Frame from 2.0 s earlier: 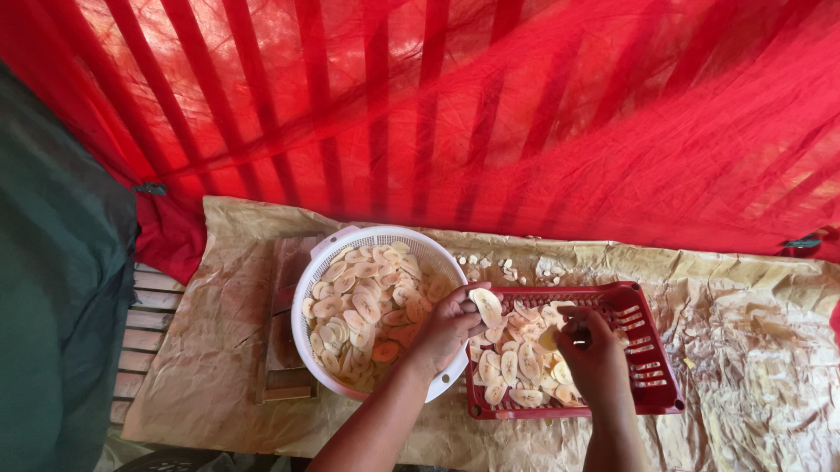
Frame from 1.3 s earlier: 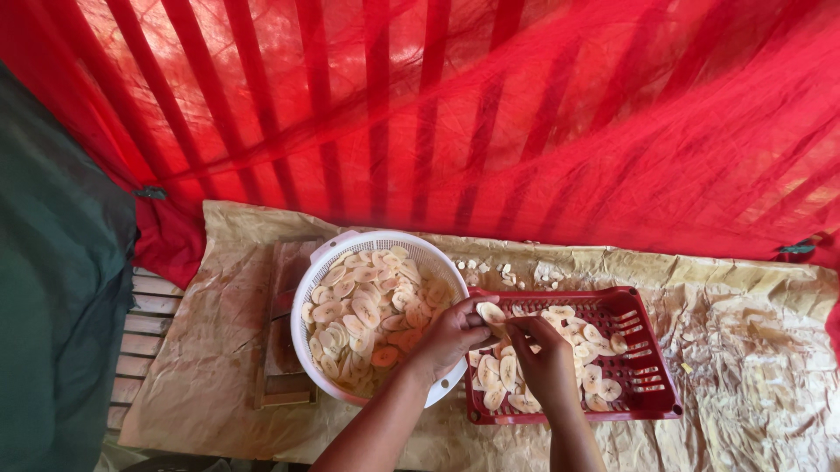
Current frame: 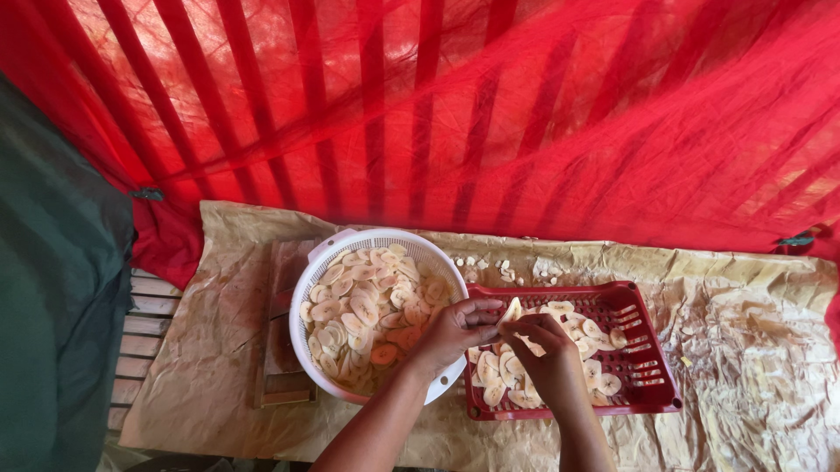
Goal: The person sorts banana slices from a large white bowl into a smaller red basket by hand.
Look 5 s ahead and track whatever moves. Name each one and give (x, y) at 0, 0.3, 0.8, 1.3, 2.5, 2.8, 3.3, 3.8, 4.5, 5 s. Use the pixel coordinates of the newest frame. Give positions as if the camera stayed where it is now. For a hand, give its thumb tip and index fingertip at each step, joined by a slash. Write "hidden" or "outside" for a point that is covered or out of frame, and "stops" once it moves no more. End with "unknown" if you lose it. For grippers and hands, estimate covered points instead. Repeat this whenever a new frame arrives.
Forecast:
clump of banana slices: hidden hidden hidden hidden (397, 268) (449, 319) (485, 332) (479, 312) (488, 316) (494, 319)
left hand: (498, 332)/(502, 306) (494, 330)/(500, 304) (493, 329)/(499, 300) (495, 328)/(502, 301) (402, 252)/(406, 257) (456, 304)/(457, 304) (484, 317)/(486, 317) (468, 325)/(476, 284) (484, 329)/(489, 295) (486, 333)/(494, 297)
right hand: (510, 339)/(507, 324) (508, 337)/(508, 325) (570, 317)/(570, 313) (576, 324)/(570, 315) (499, 328)/(491, 315) (469, 311)/(471, 291) (511, 315)/(503, 309) (556, 331)/(552, 307) (493, 341)/(494, 322) (518, 326)/(514, 324)

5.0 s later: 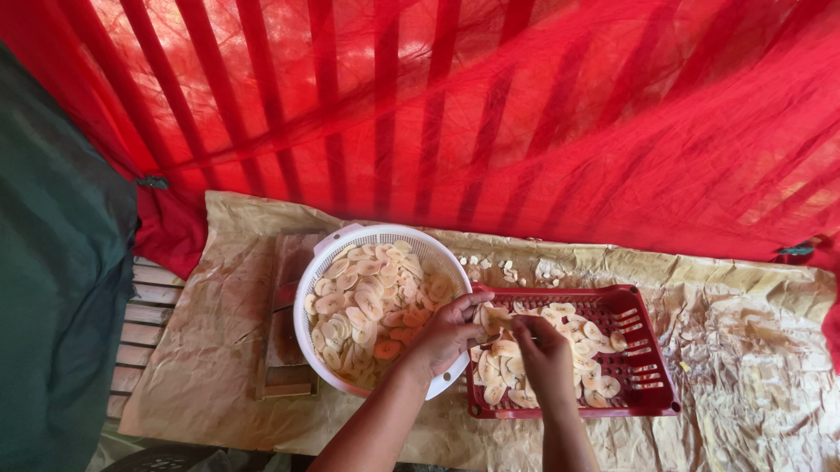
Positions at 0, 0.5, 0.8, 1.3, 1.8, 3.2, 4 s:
left hand: (484, 332)/(492, 297) (487, 329)/(492, 297) (486, 313)/(497, 303) (481, 324)/(489, 292) (485, 326)/(492, 295) (486, 334)/(492, 295) (497, 338)/(499, 295)
right hand: (516, 326)/(512, 324) (527, 334)/(522, 317) (512, 332)/(511, 322) (501, 341)/(506, 331) (499, 333)/(498, 324) (539, 331)/(538, 324) (500, 326)/(514, 316)

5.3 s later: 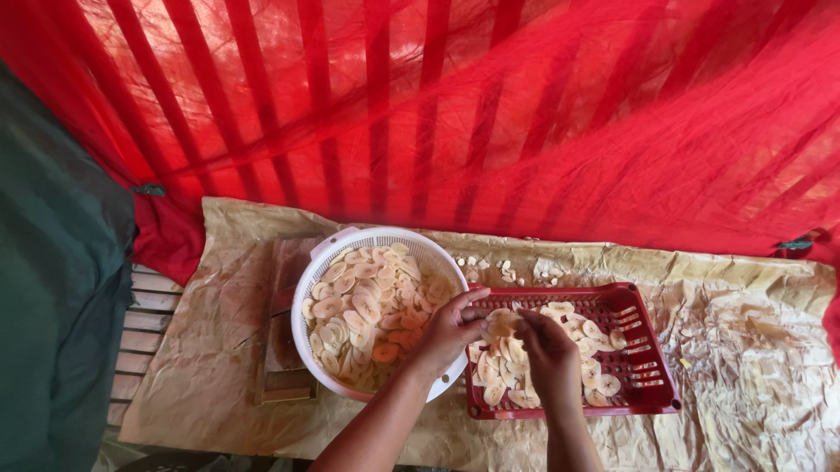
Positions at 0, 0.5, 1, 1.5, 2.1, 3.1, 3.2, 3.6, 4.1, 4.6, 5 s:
handful of banana slices: hidden hidden hidden hidden hidden hidden hidden (365, 244) (439, 288) stops
left hand: (488, 323)/(490, 291) (485, 323)/(486, 291) (487, 321)/(485, 289) (491, 326)/(488, 293) (495, 337)/(499, 296) (390, 249)/(387, 248) (388, 247)/(387, 247) (365, 236)/(361, 224) (429, 274)/(444, 275) (440, 293)/(444, 281) (434, 292)/(443, 280)
right hand: (523, 328)/(521, 314) (505, 337)/(510, 331) (550, 334)/(550, 332) (505, 339)/(509, 329) (517, 339)/(519, 330) (579, 332)/(582, 322) (580, 332)/(582, 322) (570, 334)/(570, 325) (453, 323)/(456, 298) (451, 321)/(455, 308) (516, 317)/(506, 303)

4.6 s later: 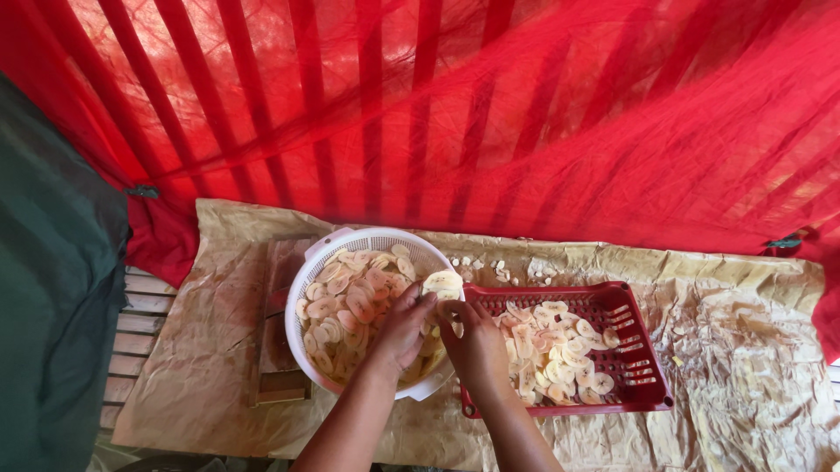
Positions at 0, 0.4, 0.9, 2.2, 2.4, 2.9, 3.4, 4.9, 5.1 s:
handful of banana slices: (441, 290) (436, 293) (451, 303) (459, 324) (462, 326) (463, 328) (461, 325) (453, 316) (452, 319)
left hand: (434, 293)/(439, 280) (428, 291)/(438, 279) (444, 309)/(456, 288) (457, 317)/(467, 315) (459, 317)/(470, 313) (457, 314)/(469, 314) (471, 338)/(476, 323) (460, 317)/(465, 307) (459, 314)/(465, 308)
right hand: (444, 319)/(448, 307) (509, 317)/(500, 303) (461, 327)/(465, 305) (479, 324)/(476, 310) (488, 321)/(486, 313) (485, 331)/(491, 313) (479, 326)/(480, 321) (475, 316)/(470, 311) (478, 314)/(476, 311)

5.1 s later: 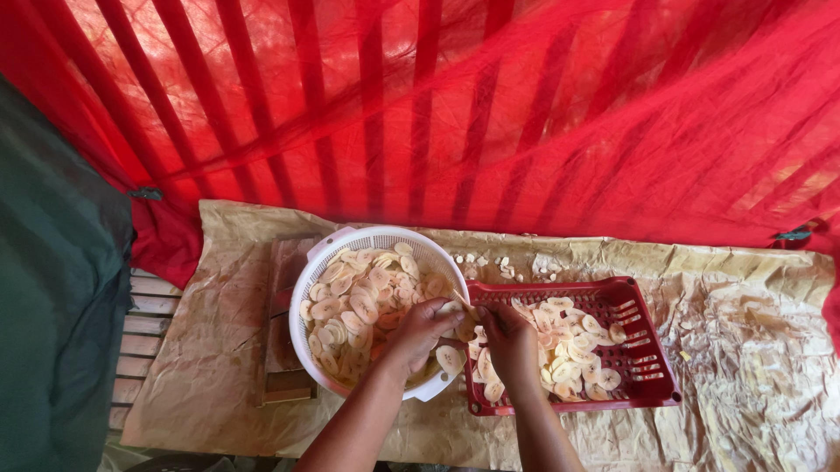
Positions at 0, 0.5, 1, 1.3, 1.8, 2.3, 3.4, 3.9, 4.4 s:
handful of banana slices: (455, 317) (450, 307) (450, 301) (450, 302) (452, 310) (462, 315) (465, 318) (467, 323) (451, 318)
left hand: (462, 312)/(468, 306) (456, 306)/(458, 295) (459, 311)/(456, 288) (453, 303)/(453, 286) (462, 315)/(469, 303) (463, 313)/(468, 303) (468, 318)/(473, 309) (467, 328)/(476, 307) (453, 321)/(470, 301)
right hand: (481, 312)/(479, 309) (523, 308)/(515, 304) (497, 324)/(488, 318) (534, 321)/(543, 307) (475, 325)/(471, 302) (524, 316)/(527, 312) (491, 327)/(494, 309) (519, 322)/(517, 305) (541, 315)/(536, 310)

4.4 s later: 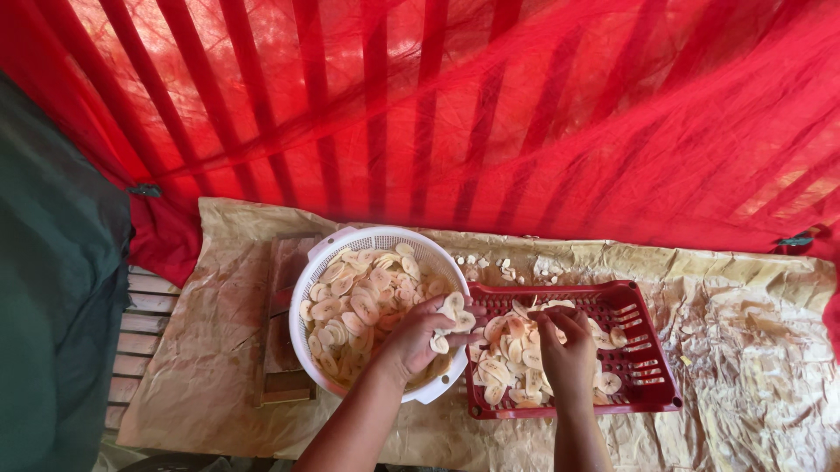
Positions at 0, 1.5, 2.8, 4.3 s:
handful of banana slices: (451, 319) (439, 306) (447, 326) (440, 313)
left hand: (453, 322)/(470, 302) (438, 305)/(454, 275) (460, 324)/(473, 299) (408, 276)/(445, 265)
right hand: (541, 317)/(536, 312) (461, 314)/(461, 294) (471, 315)/(469, 305) (483, 288)/(478, 277)

